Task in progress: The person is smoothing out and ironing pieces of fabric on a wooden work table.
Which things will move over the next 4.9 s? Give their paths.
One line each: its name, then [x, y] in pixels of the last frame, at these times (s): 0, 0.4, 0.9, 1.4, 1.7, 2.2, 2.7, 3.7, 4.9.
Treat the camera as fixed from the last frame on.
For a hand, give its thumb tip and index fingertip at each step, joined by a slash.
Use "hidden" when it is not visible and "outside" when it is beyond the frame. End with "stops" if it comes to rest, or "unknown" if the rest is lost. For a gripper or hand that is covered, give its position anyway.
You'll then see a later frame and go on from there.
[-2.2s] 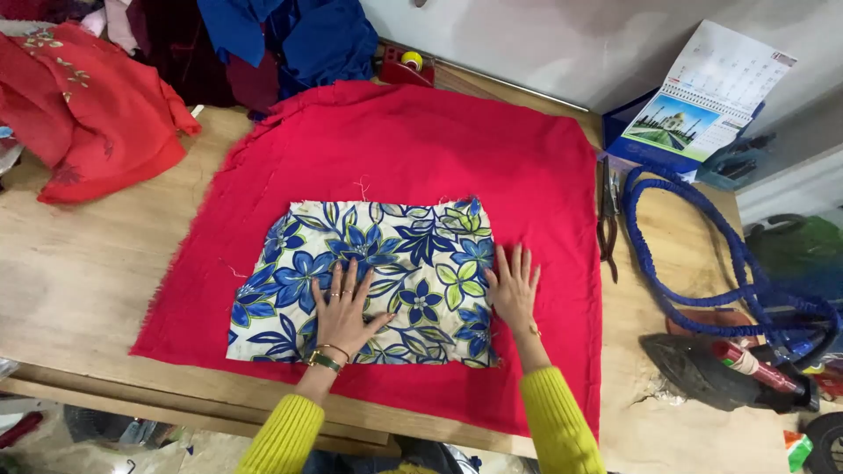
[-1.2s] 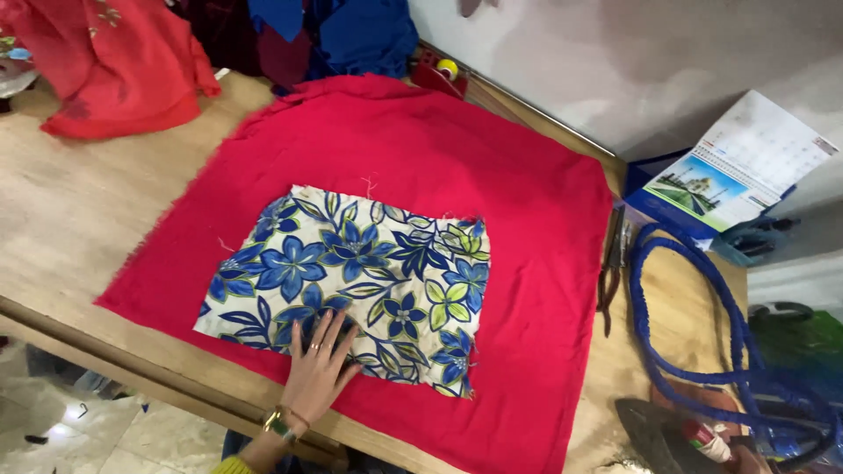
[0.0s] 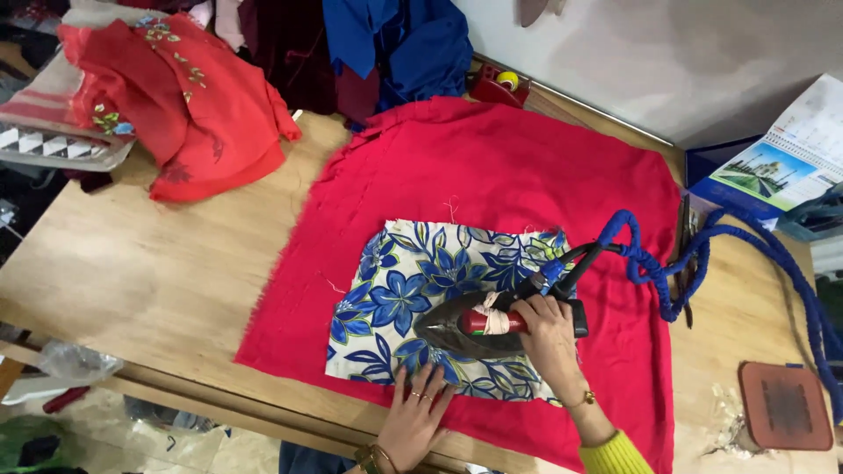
steam iron with blue hose: [493, 324] [491, 325] [490, 320] [491, 320] [493, 320] [494, 322] [486, 303] [492, 291] [506, 303]
left hand: [454, 432]/[454, 387] [461, 431]/[472, 386] [457, 448]/[474, 389] [488, 423]/[493, 388] [486, 435]/[498, 388] [474, 464]/[502, 394] [472, 471]/[503, 397] [471, 398]/[479, 349] [448, 427]/[461, 383]
right hand: [525, 329]/[514, 308] [471, 346]/[492, 313] [464, 329]/[498, 317] [467, 333]/[495, 313] [473, 339]/[489, 306] [469, 338]/[495, 309] [459, 305]/[489, 280] [449, 281]/[480, 267] [447, 287]/[475, 261]

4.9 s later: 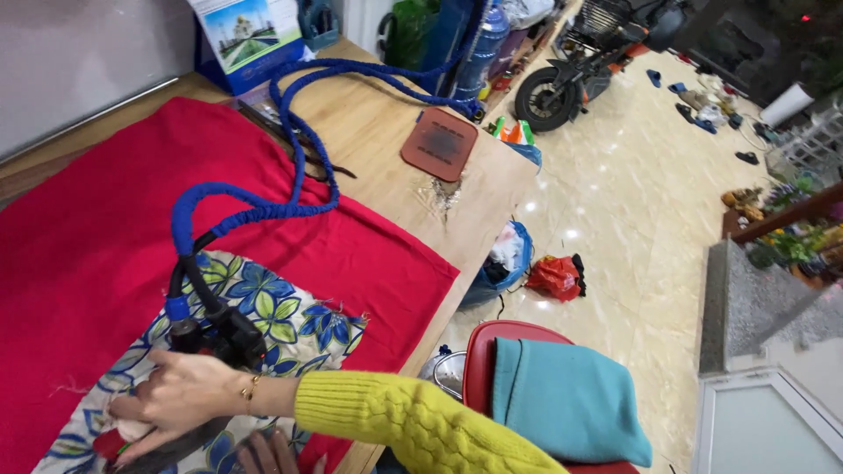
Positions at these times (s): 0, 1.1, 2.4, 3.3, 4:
left hand: [334, 451]/[300, 422] outside outside [255, 449]/[201, 450] [277, 446]/[226, 440]
right hand: [121, 464]/[121, 400] [114, 456]/[116, 395] [137, 438]/[144, 389] [132, 455]/[165, 393] [144, 440]/[165, 388]

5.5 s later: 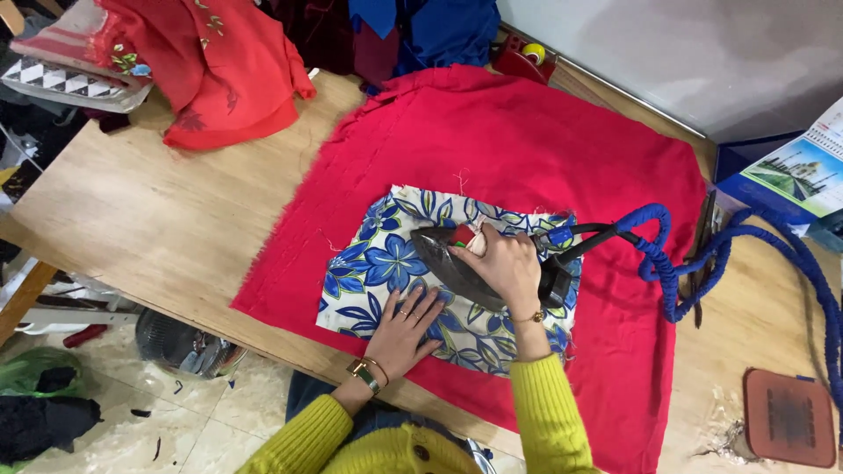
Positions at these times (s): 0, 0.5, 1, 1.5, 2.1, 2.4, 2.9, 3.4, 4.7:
steam iron with blue hose: [483, 263] [482, 264] [482, 264] [484, 263] [486, 261] [485, 255] [487, 238] stops
left hand: [443, 340]/[446, 301] [441, 340]/[445, 301] [442, 341]/[445, 301] [443, 340]/[447, 304] [442, 340]/[451, 310] [441, 341]/[452, 310] [441, 342]/[451, 312] [441, 341]/[451, 310] [414, 233]/[400, 200]
right hand: [452, 252]/[483, 237] [455, 253]/[483, 237] [454, 253]/[483, 236] [453, 252]/[482, 235] [456, 247]/[486, 231] [456, 239]/[489, 221] [461, 212]/[494, 203] stops

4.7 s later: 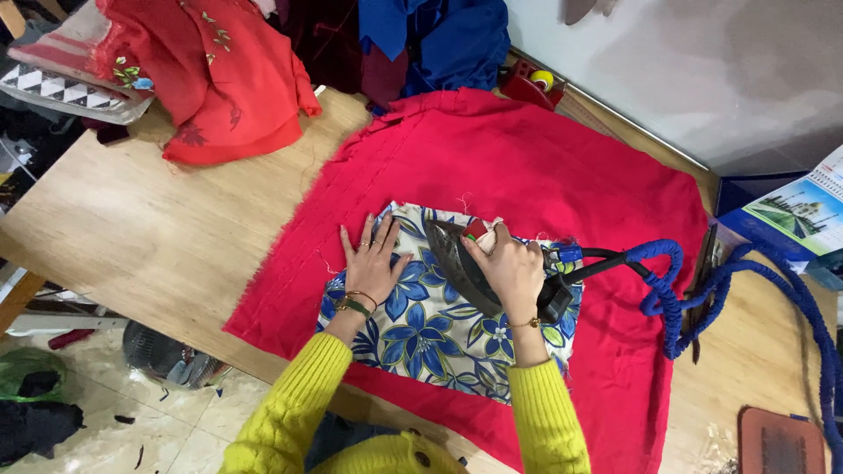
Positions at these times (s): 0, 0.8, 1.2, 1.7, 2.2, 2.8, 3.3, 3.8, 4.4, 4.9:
steam iron with blue hose: [487, 266] [491, 269] [503, 271] [534, 278] [533, 277] [533, 279] [532, 278] [533, 281] [533, 282] [533, 288]
right hand: [464, 241]/[498, 233] [471, 242]/[498, 234] [487, 241]/[515, 235] [521, 250]/[549, 244] [520, 251]/[550, 246] [517, 250]/[549, 247] [516, 249]/[547, 246] [517, 250]/[548, 250] [516, 251]/[546, 254] [519, 254]/[549, 242]

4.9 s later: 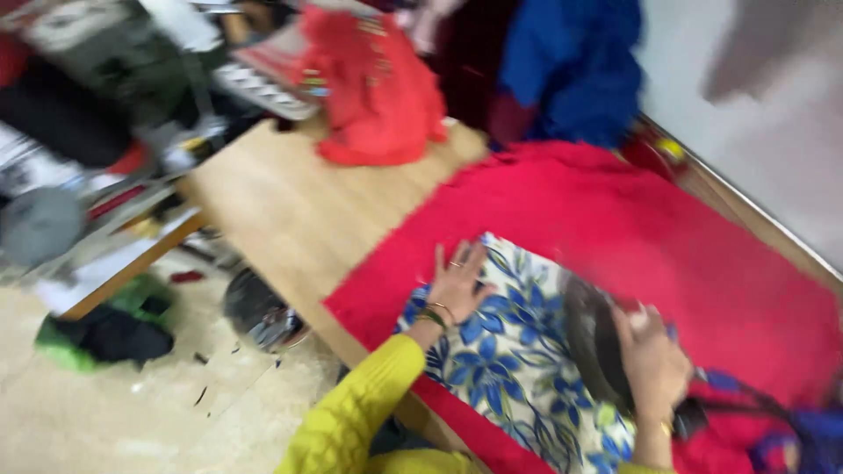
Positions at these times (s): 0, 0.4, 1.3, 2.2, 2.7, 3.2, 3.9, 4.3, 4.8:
steam iron with blue hose: [619, 355] [615, 330] [611, 316] hidden hidden [610, 299] [618, 349] stops
left hand: [497, 285]/[486, 248] [527, 308]/[522, 272] [486, 294]/[481, 259] [505, 316]/[503, 279] [484, 303]/[479, 268] [466, 277]/[447, 246] [509, 322]/[508, 283] [502, 314]/[499, 276] [502, 315]/[499, 277]
right hand: [613, 315]/[648, 314] [623, 303]/[657, 304] [622, 296]/[649, 301] unknown

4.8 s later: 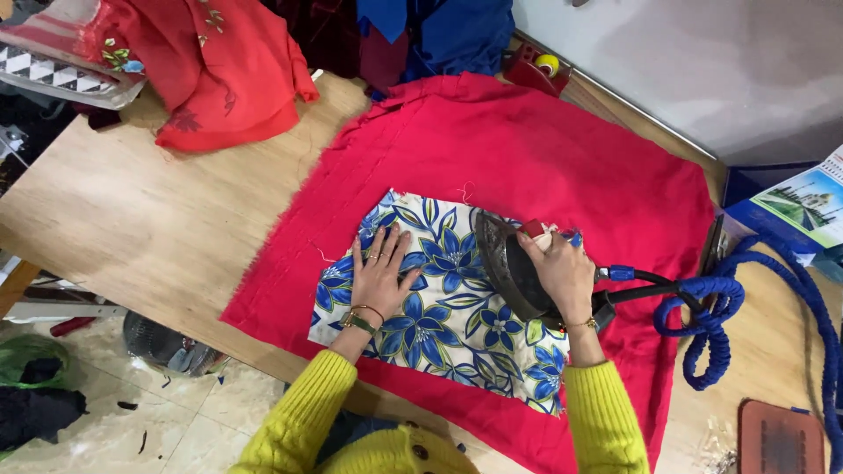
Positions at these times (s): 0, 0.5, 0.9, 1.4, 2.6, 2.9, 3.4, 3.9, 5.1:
steam iron with blue hose: [533, 269] [532, 270] [533, 271] [539, 273] [562, 284] stops
blue floral fabric piece: [448, 298] [448, 298] [448, 298] [448, 298] [448, 298] [448, 298] [450, 303] [472, 330] [469, 327]
left hand: [421, 270]/[409, 232] [420, 269]/[409, 233] [421, 269]/[409, 233] [421, 270]/[410, 233] [421, 271]/[411, 235] [410, 256]/[395, 225] [393, 221]/[392, 216] [465, 349]/[464, 345] [449, 322]/[444, 278]
right hand: [520, 239]/[548, 245] [515, 243]/[550, 238] [519, 245]/[547, 243] [526, 240]/[554, 243] [552, 254]/[578, 257] [553, 252]/[579, 254] [553, 255]/[579, 257] [555, 253]/[582, 267] [552, 252]/[582, 251]

